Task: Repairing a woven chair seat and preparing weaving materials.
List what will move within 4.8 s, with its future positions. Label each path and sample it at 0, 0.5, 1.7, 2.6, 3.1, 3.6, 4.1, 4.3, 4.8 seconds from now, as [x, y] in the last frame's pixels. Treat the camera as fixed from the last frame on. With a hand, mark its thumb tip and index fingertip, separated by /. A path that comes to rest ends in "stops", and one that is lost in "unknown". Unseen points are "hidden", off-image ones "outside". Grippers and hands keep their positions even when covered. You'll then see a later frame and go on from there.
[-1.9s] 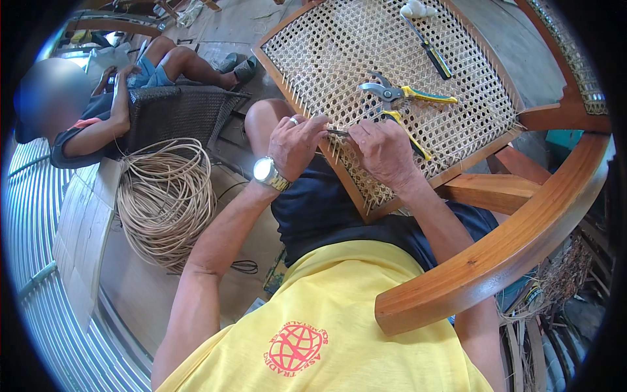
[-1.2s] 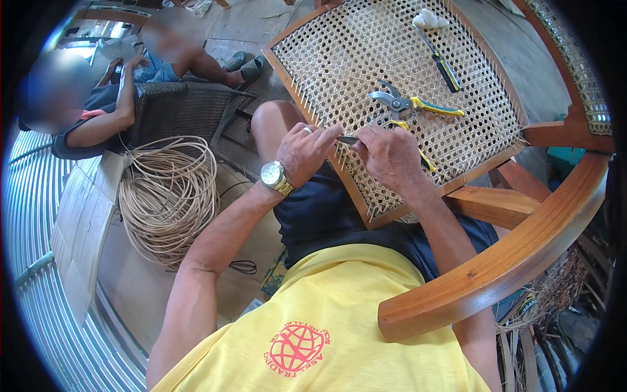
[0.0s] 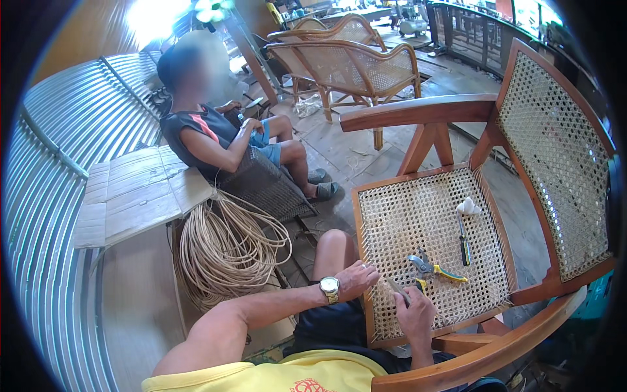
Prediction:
flat metal knife: [399, 289] [401, 283] [410, 284] [397, 279] [440, 298] [423, 317] [419, 325] [421, 321] [416, 313]
left hand: [370, 282]/[373, 278] [371, 283]/[374, 279] [374, 271]/[378, 260] [374, 277]/[373, 268] [368, 279]/[368, 268] [383, 315]/[387, 313] [404, 365]/[442, 354] [378, 361]/[439, 349] [380, 293]/[397, 285]
right hand: [399, 296]/[404, 295] [403, 298]/[403, 285] [404, 282]/[404, 281] [387, 278]/[387, 280] [433, 294]/[428, 295] [415, 319]/[415, 315] [410, 328]/[409, 325] [412, 325]/[411, 323] [408, 314]/[404, 315]

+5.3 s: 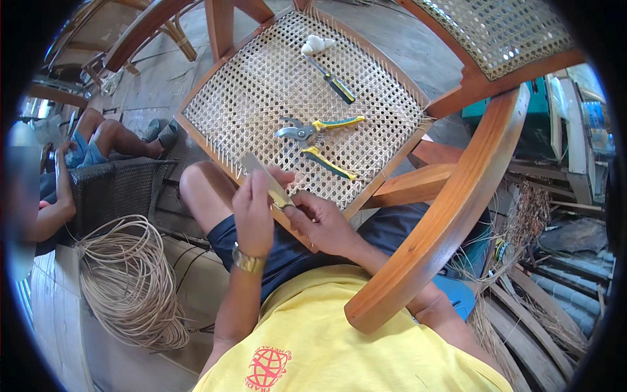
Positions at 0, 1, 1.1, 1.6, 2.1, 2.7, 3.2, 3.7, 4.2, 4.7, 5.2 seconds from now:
flat metal knife: [267, 181] [295, 116] [294, 118] [285, 121] [291, 115] [291, 103] [325, 113] [271, 52] [312, 46] [300, 139] [386, 127]
yellow and green pruning shears: [313, 136] [313, 136] [313, 136] [313, 136] [313, 136] [313, 136] [317, 135] [260, 72] [260, 64] stops
small white cloth wad: [315, 44] [315, 44] [315, 44] [315, 44] [315, 44] [315, 44] [315, 44] [315, 44] [322, 44] [311, 135] [377, 119]
left hand: [260, 170]/[279, 167] [293, 139]/[286, 116] [285, 137]/[280, 118] [272, 136]/[266, 124] [285, 113]/[280, 107] [286, 109]/[280, 104] [327, 127]/[323, 114] [262, 59]/[269, 52] [321, 56]/[310, 40] [308, 146]/[299, 127] [375, 137]/[371, 131]
right hand: [289, 211]/[288, 214] [446, 173]/[444, 167] [448, 152]/[447, 145] [469, 193]/[466, 184] [498, 172]/[484, 138] [464, 84]/[466, 85] [472, 80]/[470, 74] [475, 77]/[471, 72] [478, 75]/[474, 70] [485, 74]/[479, 66] [490, 74]/[484, 65]

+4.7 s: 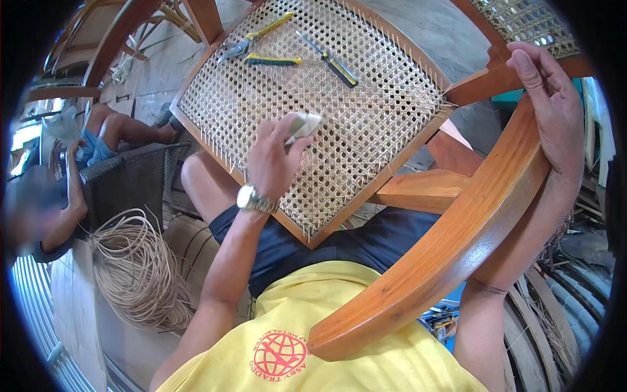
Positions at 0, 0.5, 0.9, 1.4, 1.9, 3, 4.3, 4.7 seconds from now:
flat metal knife: [298, 126] [397, 113] [205, 104] [417, 108] [210, 107] [314, 207] [335, 116] [412, 122]
small white cloth wad: [308, 123] [384, 104] [213, 98] [403, 100] [213, 101] [315, 204] [332, 116] [399, 117]
left hand: [306, 134]/[295, 113] [385, 124]/[380, 117] [223, 108]/[213, 103] [411, 121]/[404, 116] [223, 109]/[215, 103] [315, 214]/[315, 205] [338, 130]/[346, 117] [397, 139]/[399, 132]

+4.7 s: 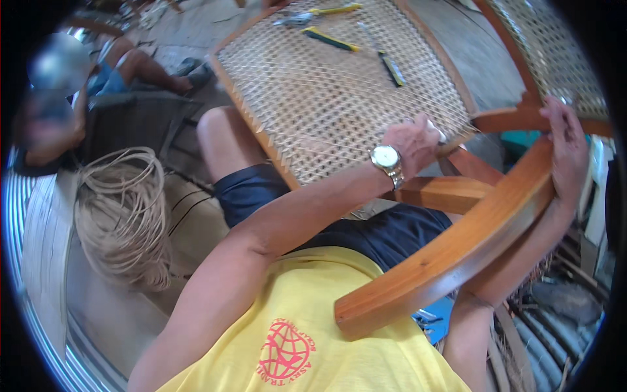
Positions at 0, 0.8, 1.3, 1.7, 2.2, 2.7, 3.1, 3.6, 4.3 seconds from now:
wooden armchair with woven cane seat: [358, 88] [358, 88] [379, 94] [349, 76] [366, 74] [381, 58] [375, 59] [369, 58] [406, 63]
flat metal knife: [438, 134] [365, 135] [335, 31] [209, 90] [243, 93] [264, 57] hidden hidden hidden
small white cloth wad: [431, 125] [360, 129] [377, 27] [436, 23] stops
left hand: [422, 145]/[425, 140] [358, 138]/[365, 127] [342, 33]/[332, 22] [229, 96]/[230, 91] [251, 77]/[255, 85] [273, 46]/[269, 62] [264, 36]/[271, 45] [332, 74]/[303, 39] [498, 119]/[539, 111]
right hand: [553, 108]/[548, 96] [552, 110]/[547, 102] [562, 93]/[554, 97] [563, 116]/[563, 119] [567, 99]/[559, 94] [566, 105]/[552, 93] [564, 102]/[558, 97] [569, 138]/[571, 140] [551, 144]/[545, 134]

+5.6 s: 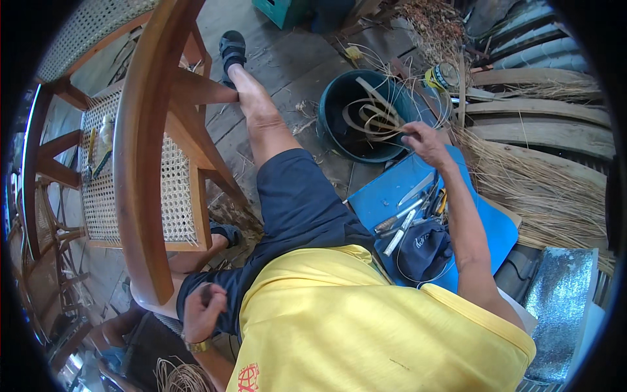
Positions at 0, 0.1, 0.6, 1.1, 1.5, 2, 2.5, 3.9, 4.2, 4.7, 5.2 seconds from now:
flat metal knife: [206, 295] [228, 292] [270, 163] [326, 115] [240, 253] [124, 356] hidden [114, 376] [116, 378] [257, 191] [253, 156]
knotted bundle of thin rattan strips: [380, 120] [368, 132] [359, 148] [354, 165] [379, 140] [217, 189] [218, 216] [383, 74] [360, 79] [272, 157] [283, 191]
left hand: [221, 292]/[221, 293] [244, 286]/[242, 287] [287, 158]/[283, 165] [342, 121]/[348, 129] [263, 255]/[258, 261] [129, 347]/[137, 342] [179, 378]/[184, 367] [130, 366]/[130, 368] [133, 353]/[133, 354] [273, 199]/[250, 183] [266, 161]/[250, 148]
right hand: [407, 135]/[405, 130] [397, 138]/[394, 133] [386, 158]/[380, 150] [379, 169]/[374, 161] [422, 125]/[422, 123] [438, 123]/[440, 113] [243, 210]/[225, 190] [388, 82]/[392, 76] [370, 102]/[373, 82] [294, 159]/[292, 147] [305, 181]/[300, 177]

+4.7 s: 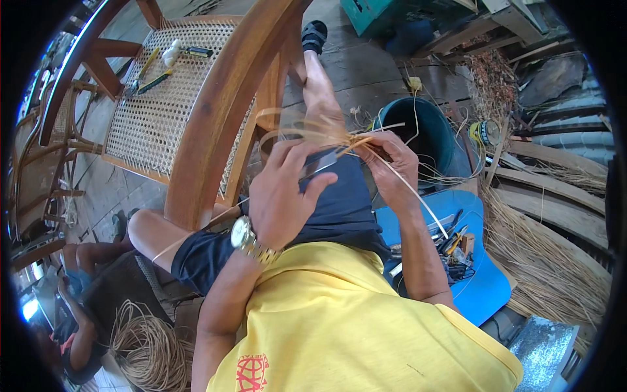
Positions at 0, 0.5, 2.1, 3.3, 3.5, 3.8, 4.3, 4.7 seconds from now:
flat metal knife: [321, 164] [325, 132] [336, 165] [303, 135] [336, 215] [324, 190] [302, 228] [294, 213]
knotted bundle of thin rattan strips: [343, 140] [341, 175] [343, 186] [358, 162] [365, 153] [368, 150] [387, 135] [389, 135]
left hand: [333, 178]/[317, 154] [337, 141]/[324, 124] [340, 176]/[340, 168] [331, 157]/[317, 139] [338, 216]/[336, 194] [313, 197]/[319, 180] [305, 231]/[307, 220] [308, 242]/[304, 196]
right hand: [358, 151]/[360, 140] [356, 176]/[352, 171] [352, 176]/[355, 175] [370, 157]/[371, 156] [379, 149]/[378, 149] [382, 146]/[381, 146] [401, 134]/[400, 134] [404, 134]/[404, 132]

